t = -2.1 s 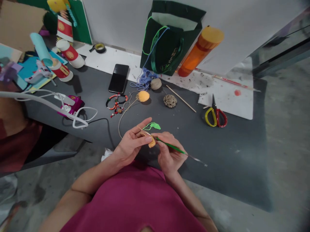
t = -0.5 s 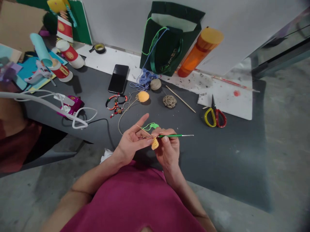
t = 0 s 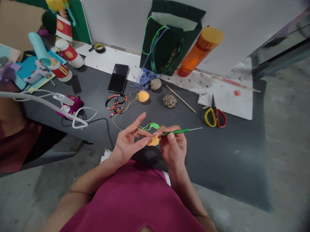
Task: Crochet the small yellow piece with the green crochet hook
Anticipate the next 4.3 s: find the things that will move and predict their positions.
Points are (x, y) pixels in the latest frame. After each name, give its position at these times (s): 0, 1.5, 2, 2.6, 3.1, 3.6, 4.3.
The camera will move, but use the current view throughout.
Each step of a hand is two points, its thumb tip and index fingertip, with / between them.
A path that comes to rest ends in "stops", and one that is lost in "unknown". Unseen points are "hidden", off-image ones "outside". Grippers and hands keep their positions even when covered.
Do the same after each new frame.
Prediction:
green crochet hook: (176, 132) (185, 138) (185, 143) (185, 144) (186, 140) (184, 143) (180, 143)
left hand: (153, 139)/(148, 115) (150, 138)/(144, 113) (150, 137)/(144, 113) (150, 137)/(146, 115) (149, 137)/(149, 122) (150, 136)/(144, 114) (152, 137)/(145, 113)
right hand: (169, 134)/(164, 133) (172, 139)/(169, 138) (171, 141)/(167, 139) (170, 141)/(166, 138) (172, 139)/(168, 138) (169, 140)/(165, 138) (164, 139)/(161, 137)

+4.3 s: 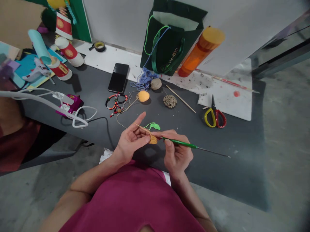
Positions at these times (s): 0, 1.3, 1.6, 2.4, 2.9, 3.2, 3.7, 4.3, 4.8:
green crochet hook: (180, 143) (172, 156) (169, 157) (176, 144) (180, 132) (174, 140) (172, 147) (183, 136) (172, 139)
left hand: (152, 137)/(145, 113) (149, 135)/(139, 110) (152, 137)/(144, 111) (152, 137)/(148, 116) (150, 139)/(152, 117) (153, 141)/(152, 118) (153, 137)/(151, 119) (151, 138)/(151, 120) (154, 139)/(152, 121)
right hand: (165, 139)/(162, 137) (156, 144)/(150, 140) (155, 144)/(151, 139) (162, 139)/(160, 136) (174, 133)/(167, 133) (161, 138)/(158, 136) (157, 139)/(155, 137) (173, 135)/(168, 135) (161, 138)/(157, 137)

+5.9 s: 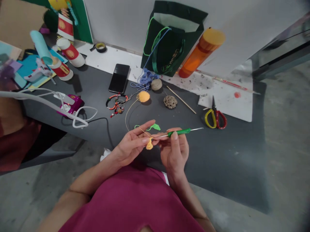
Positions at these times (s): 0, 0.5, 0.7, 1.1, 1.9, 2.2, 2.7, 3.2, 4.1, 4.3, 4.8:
green crochet hook: (179, 132) (166, 135) (164, 133) (159, 127) (155, 124) (161, 130) (161, 131) (156, 127) (158, 131) (160, 132) (166, 133)
small yellow crochet piece: (149, 144) (152, 139) (153, 141) (150, 138) (146, 133) (148, 137) (151, 140) (146, 135) (146, 138) stops
left hand: (151, 140)/(155, 123) (152, 137)/(148, 116) (149, 132)/(147, 115) (145, 131)/(150, 122) (144, 127)/(146, 119) (150, 131)/(154, 124) (148, 132)/(153, 125) (146, 127)/(149, 122) (146, 131)/(148, 122) (148, 131)/(151, 117) (150, 132)/(150, 113)
right hand: (173, 131)/(167, 132) (156, 133)/(152, 132) (153, 132)/(150, 131) (154, 131)/(151, 125) (155, 133)/(151, 129) (148, 133)/(147, 131) (149, 135)/(149, 131) (152, 130)/(147, 133) (149, 131)/(149, 126) (149, 132)/(149, 130) (154, 131)/(155, 129)

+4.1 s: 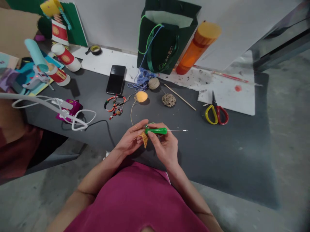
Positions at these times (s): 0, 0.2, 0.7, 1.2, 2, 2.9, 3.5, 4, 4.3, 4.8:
green crochet hook: (156, 131) (159, 132) (165, 133) (164, 130) (168, 130) (171, 127) (175, 127) (174, 140) (174, 140) (169, 151)
small yellow crochet piece: (145, 139) (146, 138) (146, 139) (148, 138) (153, 139) (152, 139) (150, 139) (150, 137) (151, 139) (151, 136)
left hand: (145, 132)/(147, 122) (146, 132)/(149, 117) (148, 133)/(148, 113) (151, 135)/(142, 109) (151, 137)/(140, 110) (149, 134)/(142, 112) (147, 133)/(141, 112) (146, 133)/(139, 113) (148, 133)/(140, 112) (148, 132)/(139, 110)
right hand: (147, 132)/(147, 127) (148, 133)/(148, 131) (152, 131)/(154, 129) (154, 130)/(155, 128) (156, 130)/(157, 128) (162, 127)/(160, 126) (164, 128)/(163, 128) (158, 137)/(154, 134) (158, 136)/(153, 135) (156, 140)/(149, 140)

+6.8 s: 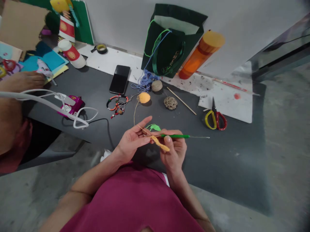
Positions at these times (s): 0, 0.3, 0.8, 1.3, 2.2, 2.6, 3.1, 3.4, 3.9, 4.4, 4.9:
green crochet hook: (175, 137) (176, 146) (178, 141) (184, 138) (173, 136) (171, 137) (171, 135) (174, 137) (179, 132) (182, 134) (184, 135)
small yellow crochet piece: (160, 144) (158, 144) (157, 144) (149, 145) (157, 144) (158, 142) (158, 141) (160, 141) (161, 144) stops
right hand: (164, 136)/(161, 134) (159, 141)/(157, 138) (165, 139)/(165, 136) (173, 138)/(170, 137) (163, 136)/(162, 135) (159, 135)/(157, 133) (161, 134)/(160, 134) (162, 135)/(162, 134) (172, 133)/(169, 133) (172, 134)/(170, 134) (174, 135)/(172, 134)

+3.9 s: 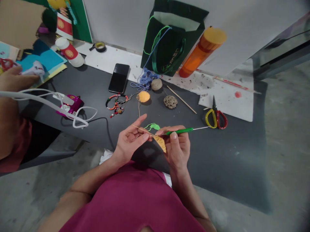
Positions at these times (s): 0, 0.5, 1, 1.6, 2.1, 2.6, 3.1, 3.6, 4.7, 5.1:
green crochet hook: (180, 131) (182, 134) (184, 135) (184, 143) (180, 148) (184, 142) (185, 142) (183, 140) (177, 131) (175, 137)
small yellow crochet piece: (161, 143) (160, 143) (159, 144) (157, 144) (152, 141) (156, 138) (155, 135) (154, 135) (154, 138) (156, 137)
left hand: (150, 134)/(147, 116) (150, 134)/(147, 115) (150, 134)/(147, 116) (150, 133)/(146, 116) (150, 132)/(145, 115) (149, 131)/(147, 118) (150, 132)/(148, 121) (151, 134)/(150, 118) (155, 139)/(147, 112) (154, 139)/(145, 112)
right hand: (173, 132)/(169, 132) (173, 134)/(170, 133) (174, 135)/(172, 134) (171, 142)/(169, 139) (165, 143)/(165, 139) (173, 140)/(170, 138) (173, 140)/(170, 138) (171, 138)/(167, 138) (168, 132)/(166, 132) (159, 135)/(162, 134)

